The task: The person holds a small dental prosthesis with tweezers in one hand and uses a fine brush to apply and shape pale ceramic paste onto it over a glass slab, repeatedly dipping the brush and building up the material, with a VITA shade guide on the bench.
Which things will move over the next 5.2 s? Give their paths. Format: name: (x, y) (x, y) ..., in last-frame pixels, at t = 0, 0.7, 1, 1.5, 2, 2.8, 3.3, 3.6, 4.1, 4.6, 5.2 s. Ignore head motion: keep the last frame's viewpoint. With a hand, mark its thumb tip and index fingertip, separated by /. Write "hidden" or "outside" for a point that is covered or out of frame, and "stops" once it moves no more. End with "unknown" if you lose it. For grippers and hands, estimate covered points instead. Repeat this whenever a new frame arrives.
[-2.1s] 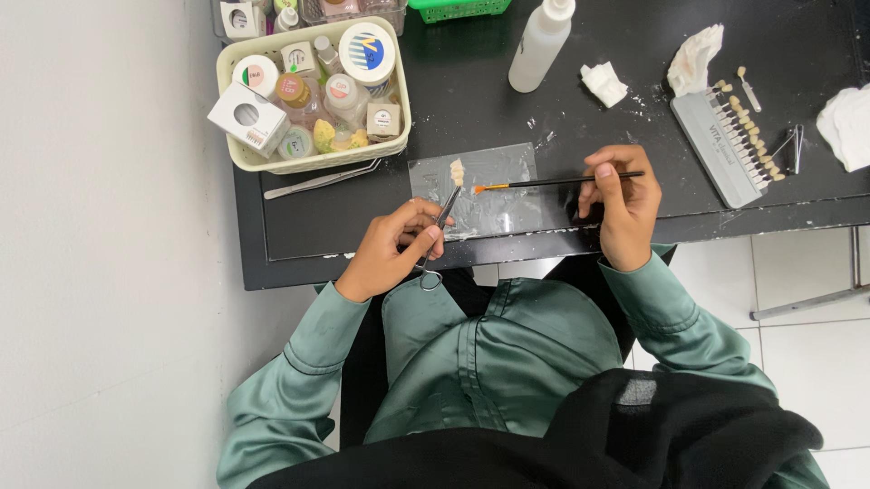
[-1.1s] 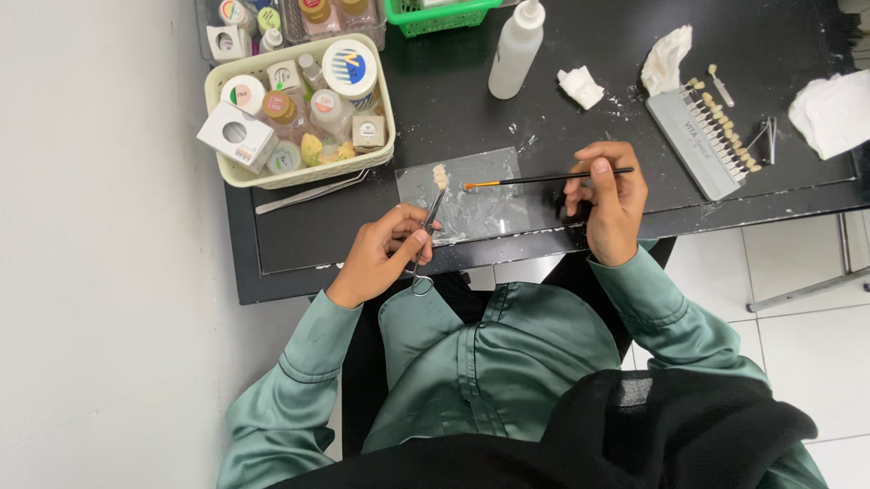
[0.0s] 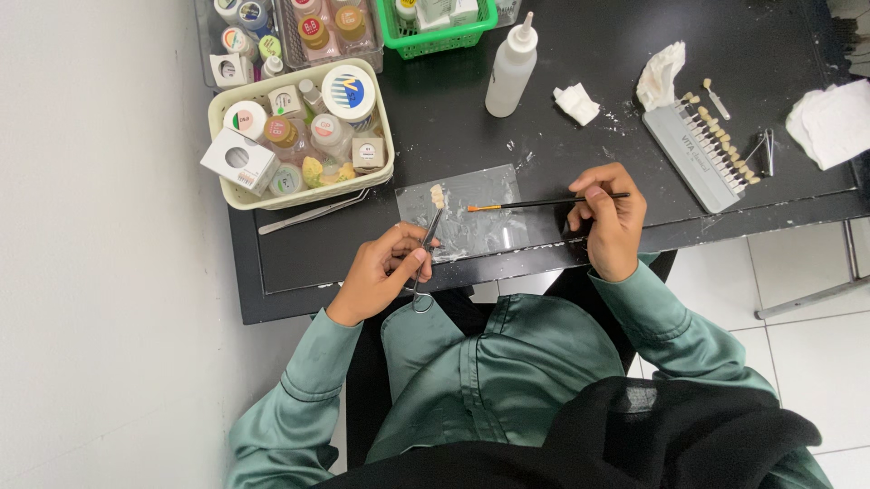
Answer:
fine black brush with orange tip: (548, 202) (548, 209) (546, 201) (547, 212) (541, 222) stops
right hand: (594, 188)/(582, 187) (591, 196)/(592, 181) (597, 196)/(573, 197) (550, 209)/(574, 211) (543, 218)/(566, 229) stops

